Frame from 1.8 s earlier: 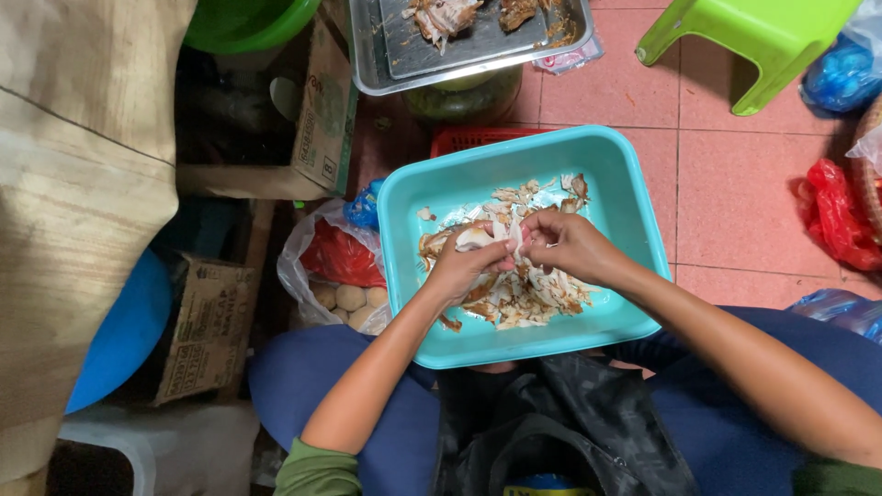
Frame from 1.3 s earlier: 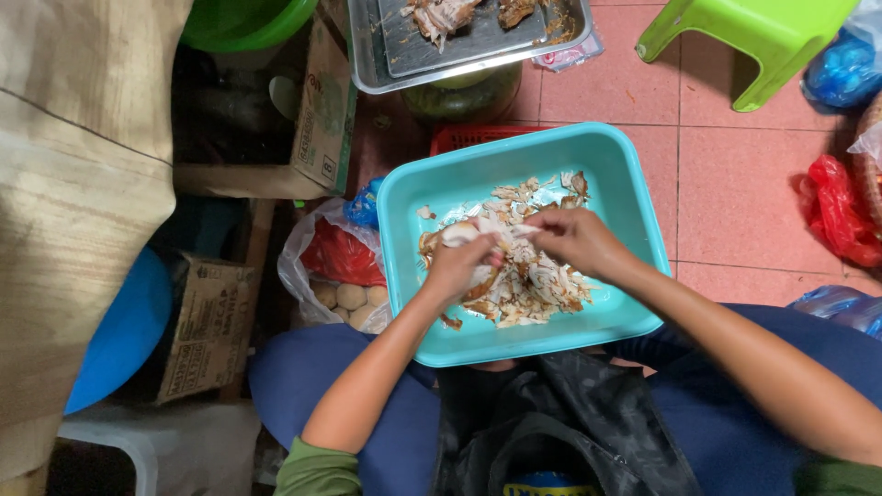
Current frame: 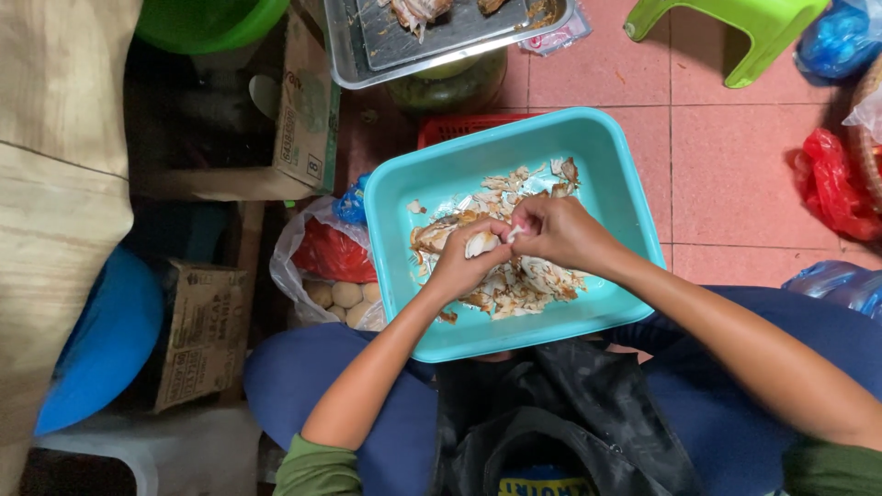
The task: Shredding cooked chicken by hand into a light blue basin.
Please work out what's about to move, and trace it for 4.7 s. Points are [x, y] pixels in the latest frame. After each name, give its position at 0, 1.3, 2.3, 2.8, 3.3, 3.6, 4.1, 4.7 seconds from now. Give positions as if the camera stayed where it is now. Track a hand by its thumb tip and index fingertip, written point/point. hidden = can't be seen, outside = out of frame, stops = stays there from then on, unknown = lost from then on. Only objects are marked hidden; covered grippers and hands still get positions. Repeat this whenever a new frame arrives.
white strip of chicken meat: [485, 242] [519, 245] [488, 262] [489, 243] [507, 251] [511, 247] [501, 252] [511, 253]
left hand: [518, 255]/[512, 244] [511, 239]/[509, 225] [511, 243]/[508, 227] [508, 250]/[507, 234] [501, 238]/[505, 216] [509, 244]/[512, 227] [515, 244]/[514, 221] [518, 250]/[515, 240]
right hand: [512, 249]/[521, 235] [530, 231]/[515, 215] [522, 236]/[514, 203] [538, 236]/[529, 223] [515, 261]/[521, 247] [522, 261]/[523, 249] [552, 216]/[547, 203] [532, 252]/[526, 234]

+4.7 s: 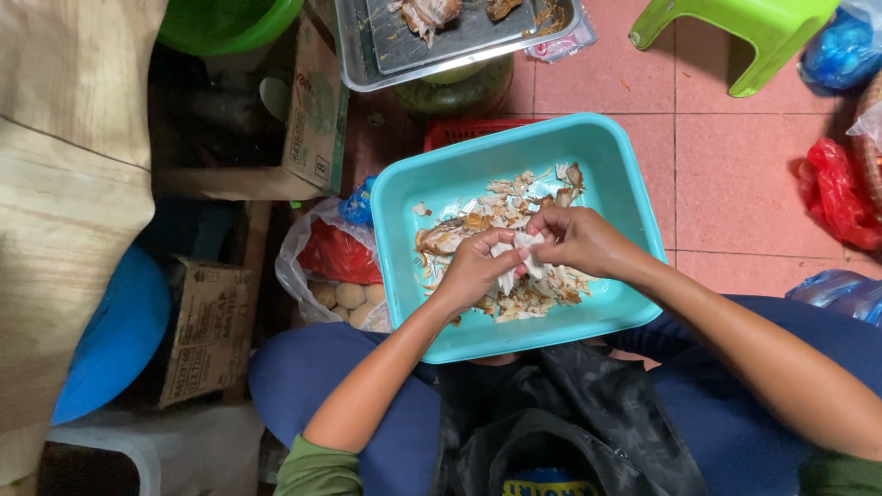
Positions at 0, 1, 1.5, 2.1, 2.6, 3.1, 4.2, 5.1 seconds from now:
white strip of chicken meat: [515, 256] [497, 259] [517, 257] [514, 259] [516, 237] hidden hidden hidden
left hand: [523, 253]/[520, 243] [517, 249]/[516, 237] [508, 260]/[511, 209] [517, 248]/[513, 239] [520, 239]/[512, 223] [497, 230]/[491, 214] [449, 201]/[452, 186] [448, 201]/[451, 187]
right hand: [537, 255]/[531, 237] [576, 240]/[574, 232] [526, 264]/[528, 251] [530, 271]/[542, 256] [524, 243]/[526, 228] [556, 257]/[554, 237] [486, 248]/[485, 233] [504, 277]/[507, 271]

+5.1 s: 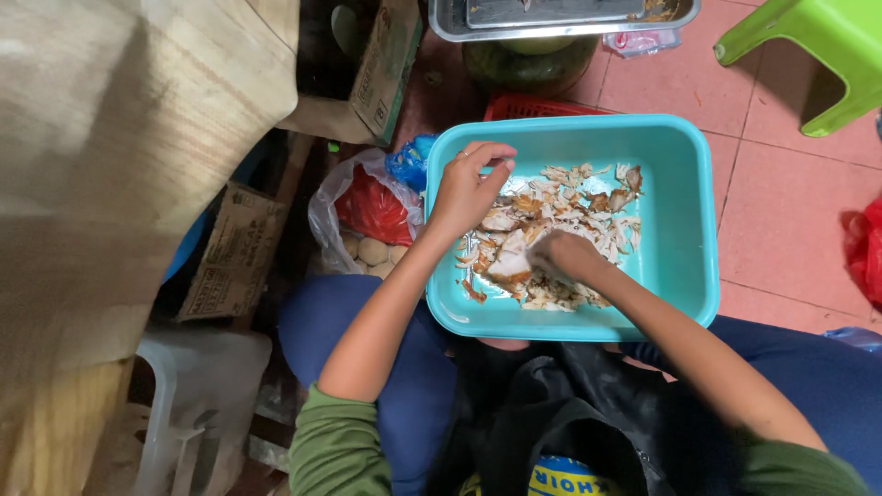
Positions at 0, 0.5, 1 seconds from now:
browned chicken piece: [504, 216] [500, 214] [515, 196]
left hand: [510, 166]/[515, 153] [498, 166]/[502, 154] [516, 217]/[515, 200]
right hand: [534, 261]/[537, 255] [514, 219]/[515, 196] [518, 190]/[515, 181]

